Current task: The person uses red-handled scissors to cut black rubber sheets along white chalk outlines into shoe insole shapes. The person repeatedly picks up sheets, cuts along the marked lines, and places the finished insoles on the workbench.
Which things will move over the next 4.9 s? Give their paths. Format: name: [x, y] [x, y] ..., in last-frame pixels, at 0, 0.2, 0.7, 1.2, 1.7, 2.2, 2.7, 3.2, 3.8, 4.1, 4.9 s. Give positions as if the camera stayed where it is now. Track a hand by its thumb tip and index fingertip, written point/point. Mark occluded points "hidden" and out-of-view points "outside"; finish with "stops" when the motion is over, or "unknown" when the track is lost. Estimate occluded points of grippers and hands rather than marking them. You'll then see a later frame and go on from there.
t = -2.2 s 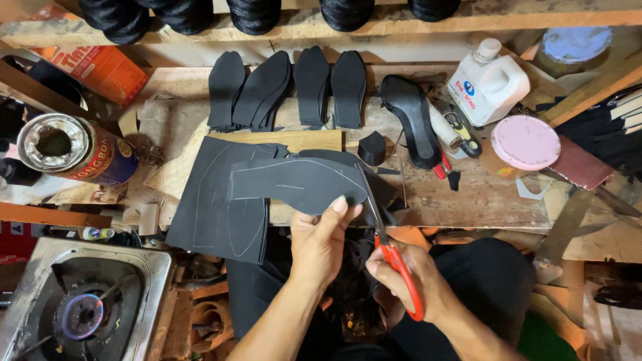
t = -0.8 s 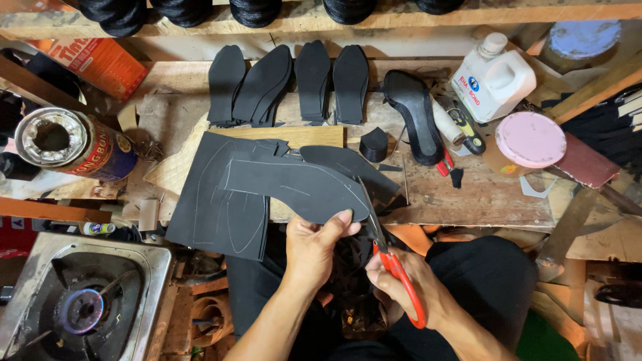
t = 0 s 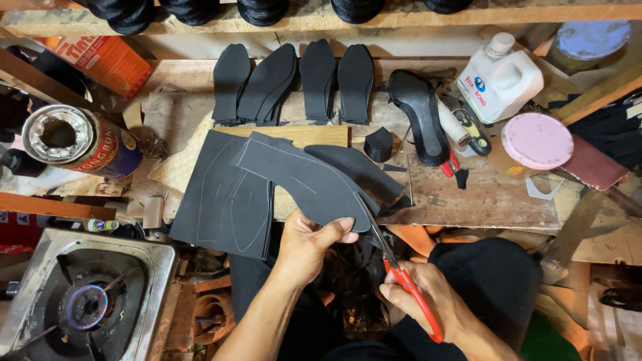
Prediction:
red-handled scissors: [392, 264] [392, 265] [389, 259] [389, 259] [389, 267] [382, 254] [392, 265] [384, 259] [388, 267] [392, 264] [390, 258]
black rubber insole piece: [306, 180] [307, 180] [314, 182] [319, 185] [316, 184] [331, 199] [335, 211] [340, 222] [344, 232] [358, 250] [364, 265]
left hand: [348, 220]/[350, 211] [348, 222]/[349, 207] [350, 217]/[341, 194] [349, 228]/[343, 200] [333, 212]/[321, 173] [348, 229]/[339, 190] [338, 219]/[331, 179] [344, 219]/[336, 180] [335, 204]/[329, 169] [355, 220]/[352, 185] [360, 234]/[359, 198]
right hand: [385, 290]/[395, 296] [385, 291]/[396, 298] [376, 279]/[379, 284] [377, 283]/[383, 288] [379, 289]/[397, 303] [374, 276]/[373, 274] [382, 289]/[400, 297] [376, 281]/[381, 287] [380, 287]/[387, 290] [379, 276]/[368, 263] [375, 270]/[371, 273]

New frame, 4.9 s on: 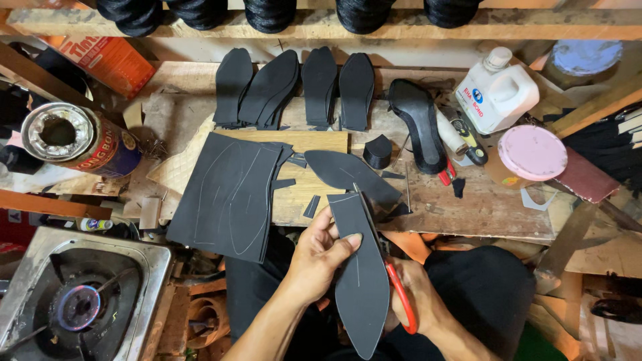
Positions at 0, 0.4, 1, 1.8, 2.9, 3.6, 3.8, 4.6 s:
red-handled scissors: [387, 264] [392, 261] [392, 276] [394, 282] [421, 190] stops
black rubber insole piece: [360, 271] [321, 260] [315, 270] [315, 274] [356, 251] [429, 116] [413, 121] [385, 150]
black pointed shoe: [419, 124] [419, 124] [419, 124] [419, 124] [419, 124] [419, 124] [419, 124] [380, 156]
left hand: [358, 240]/[357, 204] [337, 235]/[347, 221] [340, 253]/[344, 253] [340, 258]/[350, 250] [356, 241]/[361, 233] [323, 196]/[317, 174] [316, 195]/[315, 183] [310, 196]/[300, 163]
right hand: [371, 276]/[367, 279] [388, 291]/[386, 291] [388, 305]/[388, 291] [387, 303]/[409, 306] [399, 218]/[393, 214] [438, 143]/[440, 120] [402, 161]/[414, 126] [393, 179]/[399, 152]

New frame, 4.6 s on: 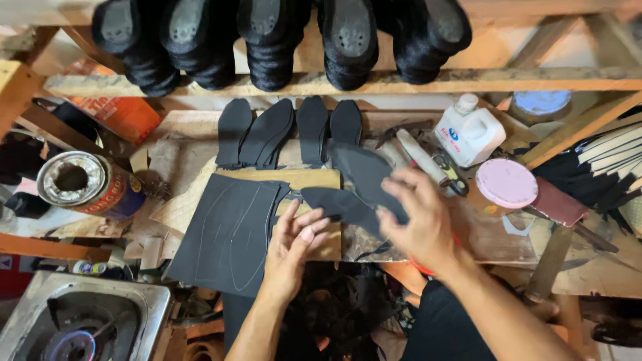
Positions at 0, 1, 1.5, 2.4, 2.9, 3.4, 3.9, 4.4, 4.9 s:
black rubber insole piece: [375, 185] [360, 270] [361, 272] [360, 277] [357, 277] [354, 275] [342, 265] [344, 262] [339, 252]
black pointed shoe: [371, 191] [356, 274] [357, 277] [358, 280] [355, 280] [352, 279] [345, 275] [348, 273] [346, 265]
left hand: [307, 231]/[296, 199] [318, 267]/[309, 230] [322, 271]/[316, 233] [329, 276]/[315, 236] [326, 274]/[313, 234] [322, 269]/[311, 231] [303, 250]/[297, 219] [305, 241]/[301, 214] [300, 240]/[321, 235]
right hand: [385, 212]/[388, 187] [366, 293]/[365, 264] [369, 298]/[365, 269] [363, 304]/[361, 278] [359, 305]/[358, 279] [357, 308]/[357, 278] [378, 300]/[375, 270] [372, 291]/[363, 272] [373, 284]/[364, 274]

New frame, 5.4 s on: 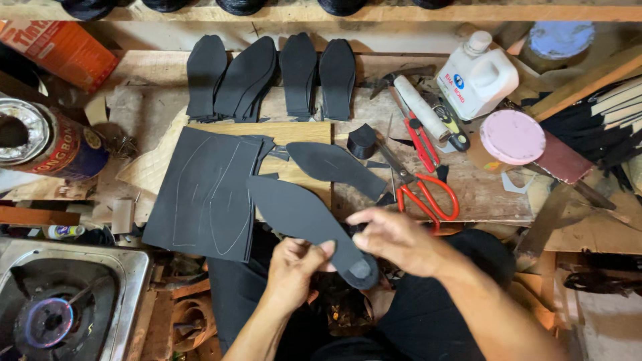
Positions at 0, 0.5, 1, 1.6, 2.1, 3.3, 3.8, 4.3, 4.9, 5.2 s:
black rubber insole piece: [304, 218] [295, 204] [289, 196] [310, 181] [311, 178] [278, 246] [286, 206] [305, 202] [322, 176] [344, 161]
black pointed shoe: [314, 230] [306, 219] [295, 210] [304, 202] [304, 201] [280, 223] [296, 222] [313, 219] [301, 212] [290, 214]
black heel block: [363, 141] [362, 141] [366, 204] [356, 240] [355, 242] [357, 286] [389, 220] [412, 194] [438, 164] [438, 164]
left hand: [329, 244]/[334, 240] [318, 227]/[322, 223] [313, 220]/[315, 215] [334, 214]/[334, 209] [335, 211]/[335, 206] [326, 258]/[328, 254] [317, 233]/[317, 229] [331, 229]/[331, 224] [302, 213]/[312, 204] [286, 216]/[295, 203]
right hand: [362, 242]/[352, 227] [362, 156]/[360, 118] [383, 217]/[369, 177] [381, 255]/[356, 235] [380, 255]/[355, 232] [367, 306]/[367, 312] [390, 235]/[402, 222] [412, 190]/[423, 174] [355, 214]/[350, 198] [370, 185]/[374, 160]

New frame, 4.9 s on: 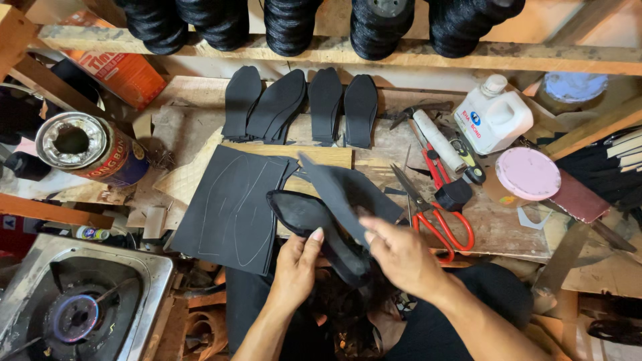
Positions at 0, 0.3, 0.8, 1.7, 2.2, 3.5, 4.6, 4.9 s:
red-handled scissors: [422, 206] [422, 206] [422, 206] [422, 205] [423, 208] [450, 199] [370, 300] [369, 299]
black rubber insole piece: [339, 199] [361, 186] [355, 182] stops
black pointed shoe: [319, 231] [309, 231] [360, 169] [407, 140] stops
black rubber sheet with chalk outlines: [231, 209] [231, 209] [231, 209] [230, 202] [223, 195] [371, 220] [300, 186] [303, 186]
left hand: [319, 233]/[329, 225] [303, 234]/[312, 223] [314, 234]/[317, 214] [267, 247]/[245, 209] [218, 213]/[226, 190] [319, 238]/[326, 202] [309, 242]/[301, 215] [312, 249]/[303, 221]
right hand: [370, 238]/[366, 222] [386, 210]/[391, 187] [374, 212]/[382, 184] [431, 254]/[435, 221] [440, 246]/[437, 212] [408, 244]/[425, 225] [362, 336]/[368, 321] [361, 331]/[364, 316]

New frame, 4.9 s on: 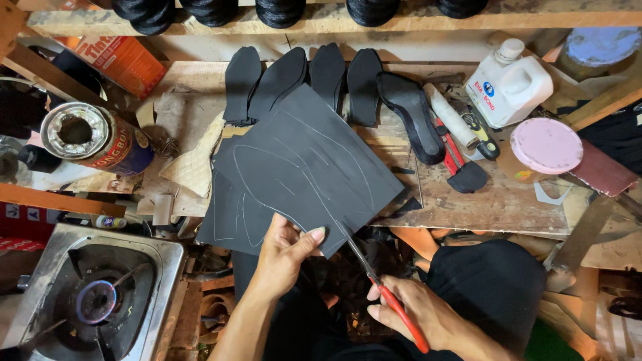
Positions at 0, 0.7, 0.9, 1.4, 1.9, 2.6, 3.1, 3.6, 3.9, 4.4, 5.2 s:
red-handled scissors: [376, 280] [379, 278] [380, 277] [383, 281] [383, 287] [382, 282] [384, 286] [387, 283] [386, 287] [386, 290] [385, 297]
black rubber sheet with chalk outlines: [307, 168] [324, 175] [325, 175] [325, 180] [328, 192] [335, 194] [339, 196] [350, 203] [351, 207] [356, 211] [363, 216]
left hand: [319, 232]/[310, 204] [332, 236]/[324, 208] [334, 237]/[328, 212] [335, 239]/[328, 214] [318, 225]/[309, 203] [328, 238]/[322, 219] [331, 240]/[324, 215] [331, 241]/[326, 219] [333, 245]/[328, 225] [335, 250]/[329, 227] [331, 253]/[336, 235]
right hand: [371, 311]/[374, 296] [378, 312]/[376, 295] [378, 311]/[378, 296] [381, 309]/[390, 311] [380, 315]/[393, 318] [378, 308]/[384, 312] [378, 309]/[390, 315] [378, 302]/[380, 303] [376, 308]/[375, 304] [381, 315]/[384, 308] [378, 319]/[385, 318]

